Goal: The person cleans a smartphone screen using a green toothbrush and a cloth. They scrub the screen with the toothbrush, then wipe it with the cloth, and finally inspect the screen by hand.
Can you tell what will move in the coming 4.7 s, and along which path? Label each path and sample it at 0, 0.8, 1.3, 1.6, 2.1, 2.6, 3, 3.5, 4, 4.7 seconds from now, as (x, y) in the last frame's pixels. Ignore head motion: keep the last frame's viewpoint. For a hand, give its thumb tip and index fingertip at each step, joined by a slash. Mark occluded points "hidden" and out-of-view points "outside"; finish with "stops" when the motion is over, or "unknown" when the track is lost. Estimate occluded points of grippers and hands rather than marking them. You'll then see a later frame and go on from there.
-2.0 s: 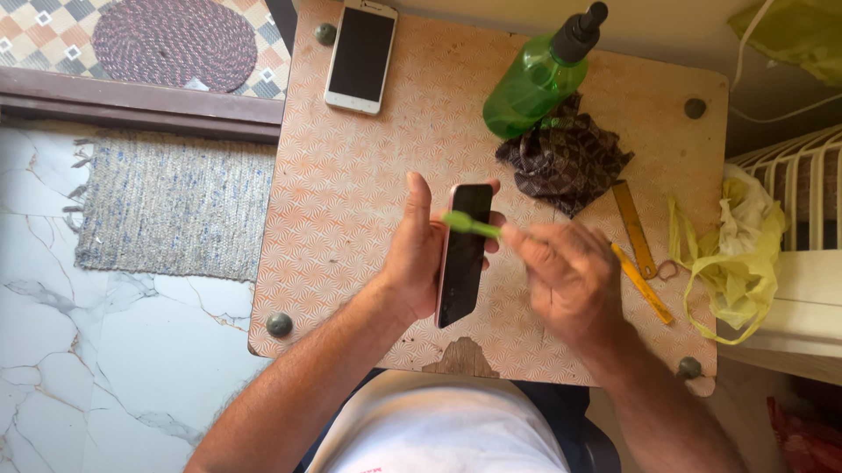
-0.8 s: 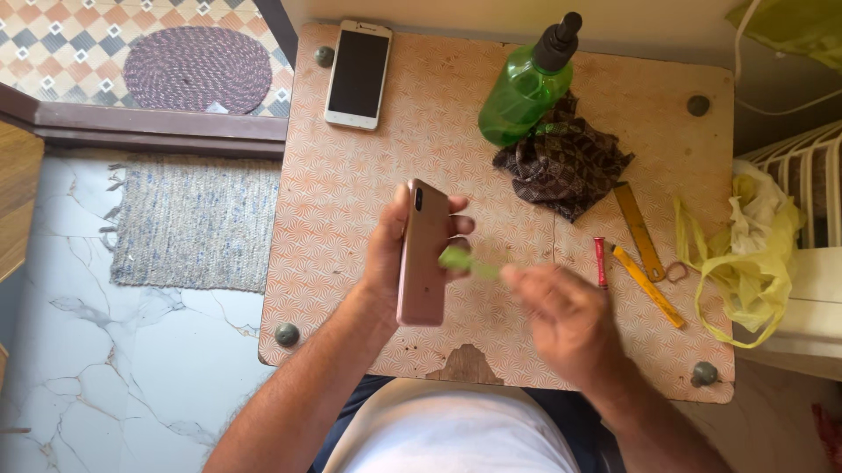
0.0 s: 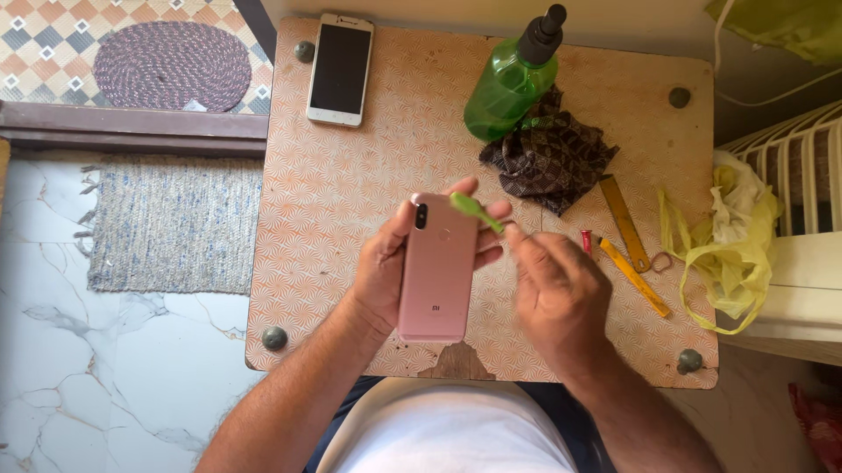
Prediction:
pink smartphone with cracked screen: (438, 268) (470, 251) (483, 251) (503, 249) (502, 253) (479, 229) (466, 249) (449, 256) (439, 251) (418, 249)
green toothbrush: (504, 231) (540, 265) (581, 253) (589, 251) (572, 274) stops
dark brown patterned cloth: (547, 155) (547, 155) (547, 155) (547, 155) (547, 155) (487, 238) (429, 220) (439, 216) (413, 263) (419, 250)
left hand: (402, 193)/(473, 177) (472, 207)/(467, 177) (477, 207)/(461, 197) (485, 200)/(476, 191) (487, 205)/(481, 191) (452, 176)/(468, 169) (432, 196)/(480, 199) (383, 184)/(473, 177) (371, 188)/(462, 171) (373, 187)/(429, 158)
right hand: (513, 251)/(510, 233) (544, 278)/(546, 260) (577, 263)/(583, 238) (583, 261)/(588, 239) (544, 196)/(594, 136) (504, 241)/(521, 225) (448, 233)/(443, 205) (406, 293)/(444, 187) (387, 312)/(427, 194) (391, 358)/(417, 222)

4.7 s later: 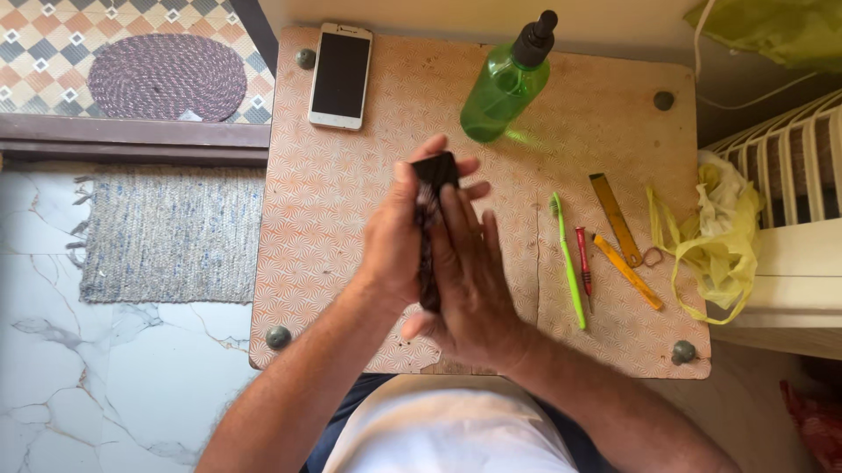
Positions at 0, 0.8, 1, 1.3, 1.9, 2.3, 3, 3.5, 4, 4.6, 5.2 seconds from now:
pink smartphone with cracked screen: (437, 229) (471, 251) (483, 255) (481, 261) (478, 258) (465, 249) (483, 271) (473, 229) (469, 247) (476, 265) (477, 274)
dark brown patterned cloth: (430, 239) (465, 204) (491, 195) (464, 195) (485, 213) (482, 281) (487, 231) (514, 292) (523, 278) (490, 247) (499, 210)
left hand: (397, 171)/(445, 147) (452, 195)/(476, 160) (463, 198)/(502, 172) (464, 199)/(516, 189) (459, 201)/(491, 169) (469, 218)/(453, 147) (452, 207)/(496, 165) (456, 221)/(465, 149) (413, 190)/(474, 148) (415, 209)/(495, 176) (415, 210)/(507, 188)
right hand: (420, 321)/(437, 202) (475, 300)/(482, 183) (481, 303)/(480, 171) (492, 314)/(500, 180) (486, 268)/(509, 167) (470, 275)/(472, 231) (475, 296)/(497, 173) (499, 281)/(486, 263) (499, 307)/(517, 241) (451, 364)/(462, 230) (480, 306)/(496, 187)

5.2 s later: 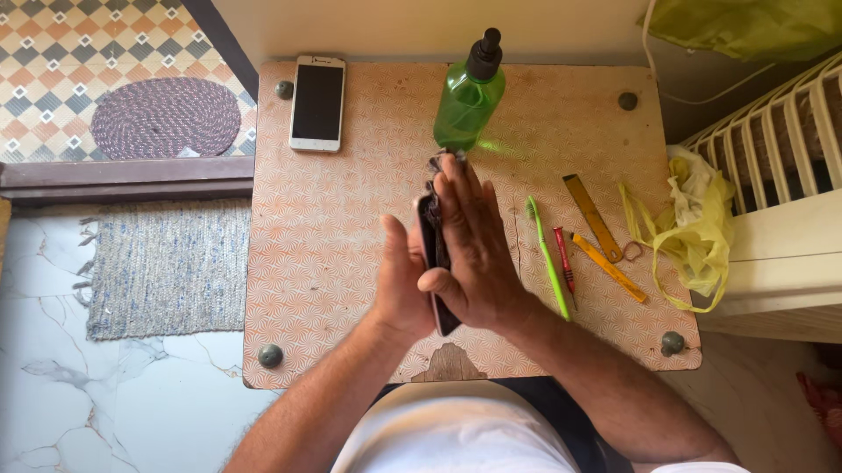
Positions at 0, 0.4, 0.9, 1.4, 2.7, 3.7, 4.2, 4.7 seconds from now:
pink smartphone with cracked screen: (437, 265) (444, 272) (444, 256) (435, 261) (397, 238) (415, 239) (425, 241) (418, 239)
dark brown patterned cloth: (438, 204) (445, 192) (424, 235) (432, 234) (512, 285) (530, 303) (461, 270) (390, 263)
left hand: (375, 212)/(459, 188) (387, 215)/(467, 193) (378, 217)/(455, 180) (383, 218)/(458, 186) (342, 186)/(413, 153) (336, 185)/(438, 176) (363, 189)/(446, 181) (361, 190)/(433, 168)
right hand: (431, 289)/(441, 186) (425, 291)/(446, 187) (425, 322)/(428, 206) (429, 317)/(439, 202) (525, 292)/(504, 260) (546, 285)/(516, 270) (474, 267)/(458, 257) (377, 319)/(392, 226)

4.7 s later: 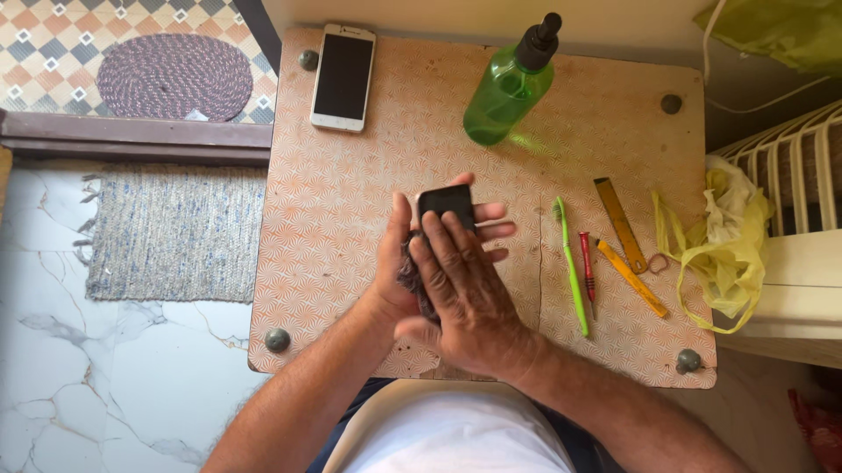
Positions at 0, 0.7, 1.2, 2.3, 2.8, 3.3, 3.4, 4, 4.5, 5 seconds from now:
pink smartphone with cracked screen: (446, 250) (422, 232) (443, 244) (441, 237) (442, 239) (443, 238) (443, 238) (487, 241) (531, 240) (533, 237)
dark brown patterned cloth: (414, 273) (516, 291) (610, 211) stops
left hand: (391, 194)/(467, 175) (404, 196)/(433, 175) (422, 203)/(445, 200) (362, 182)/(463, 199) (366, 184)/(461, 198) (366, 184)/(462, 202) (367, 185)/(462, 204) (443, 231)/(509, 205) (504, 228)/(577, 196) (498, 210)/(579, 190)
right hand: (398, 332)/(423, 239) (492, 301)/(491, 267) (453, 298)/(461, 283) (471, 279)/(451, 276) (473, 282)/(451, 271) (472, 280)/(450, 266) (471, 280)/(450, 268) (554, 233)/(489, 217) (595, 228)/(546, 215) (588, 228)/(548, 213)

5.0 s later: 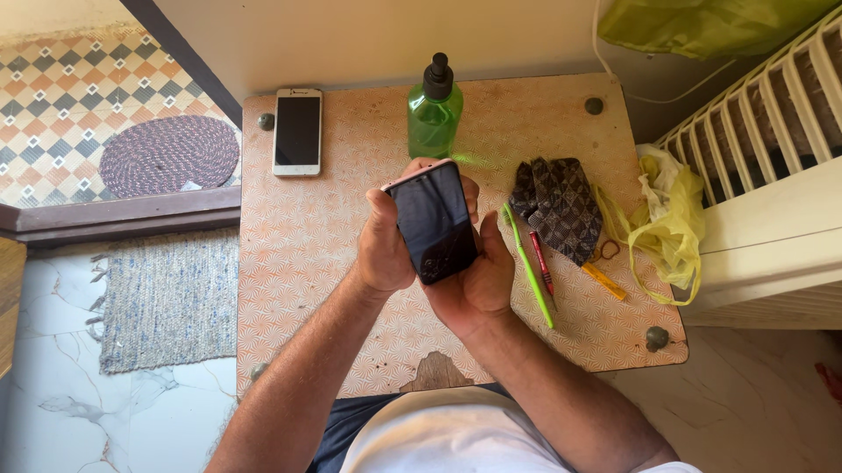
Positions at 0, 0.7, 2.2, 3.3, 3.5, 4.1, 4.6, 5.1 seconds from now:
pink smartphone with cracked screen: (433, 222) (419, 212) (418, 220) (411, 222) (406, 220) (393, 228) (393, 232) (419, 239)
left hand: (367, 196)/(453, 175) (352, 186)/(437, 169) (352, 188)/(435, 176) (335, 186)/(429, 183) (342, 195)/(423, 185) (369, 195)/(382, 151) (338, 181)/(387, 167) (396, 199)/(432, 228)
right hand: (494, 211)/(454, 202) (478, 207)/(446, 199) (473, 216)/(438, 201) (480, 216)/(429, 206) (451, 236)/(426, 204) (399, 295)/(406, 226) (410, 276)/(413, 240) (403, 284)/(430, 227)

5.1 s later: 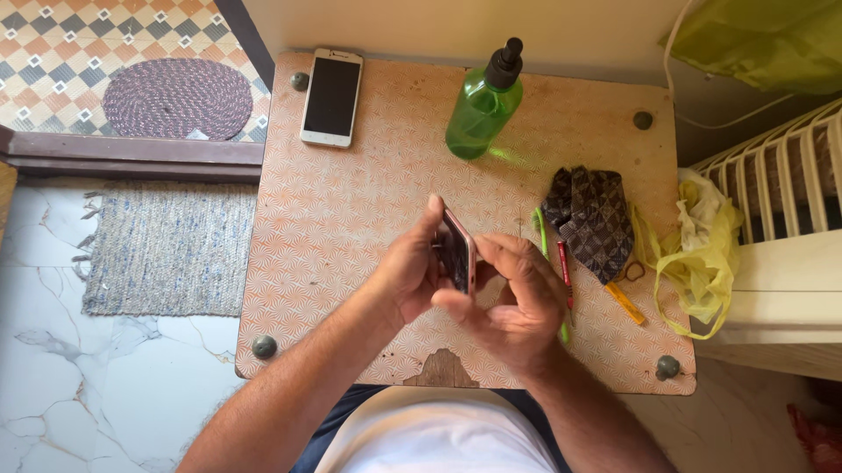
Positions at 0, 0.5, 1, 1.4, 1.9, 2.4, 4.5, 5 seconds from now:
pink smartphone with cracked screen: (455, 250) (454, 240) (452, 235) (449, 234) (446, 232) (447, 235) (435, 262) (424, 263)
left hand: (431, 199)/(464, 236) (430, 221)/(438, 208) (428, 215)/(431, 202) (429, 212)/(432, 197) (428, 210)/(431, 190) (432, 212)/(431, 188) (425, 221)/(415, 208) (390, 203)/(396, 198)
right hand: (439, 300)/(478, 244) (476, 270)/(482, 234) (468, 265)/(476, 236) (466, 268)/(475, 241) (492, 257)/(476, 241) (444, 283)/(459, 247) unknown

